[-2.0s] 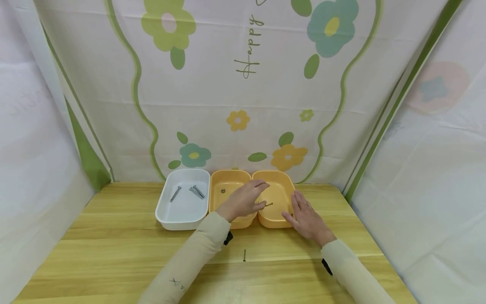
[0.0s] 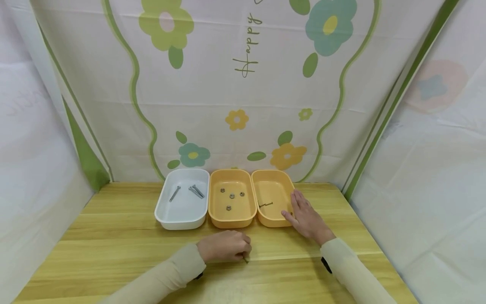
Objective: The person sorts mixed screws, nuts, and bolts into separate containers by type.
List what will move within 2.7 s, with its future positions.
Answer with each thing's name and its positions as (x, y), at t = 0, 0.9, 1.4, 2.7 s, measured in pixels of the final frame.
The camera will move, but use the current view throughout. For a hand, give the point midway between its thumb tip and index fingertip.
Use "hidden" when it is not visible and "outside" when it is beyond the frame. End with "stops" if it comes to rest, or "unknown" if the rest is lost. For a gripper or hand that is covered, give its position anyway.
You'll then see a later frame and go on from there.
small dark screw: (245, 258) (254, 237) (264, 218) (276, 216)
left hand: (243, 261) (248, 239) (259, 220) (271, 202)

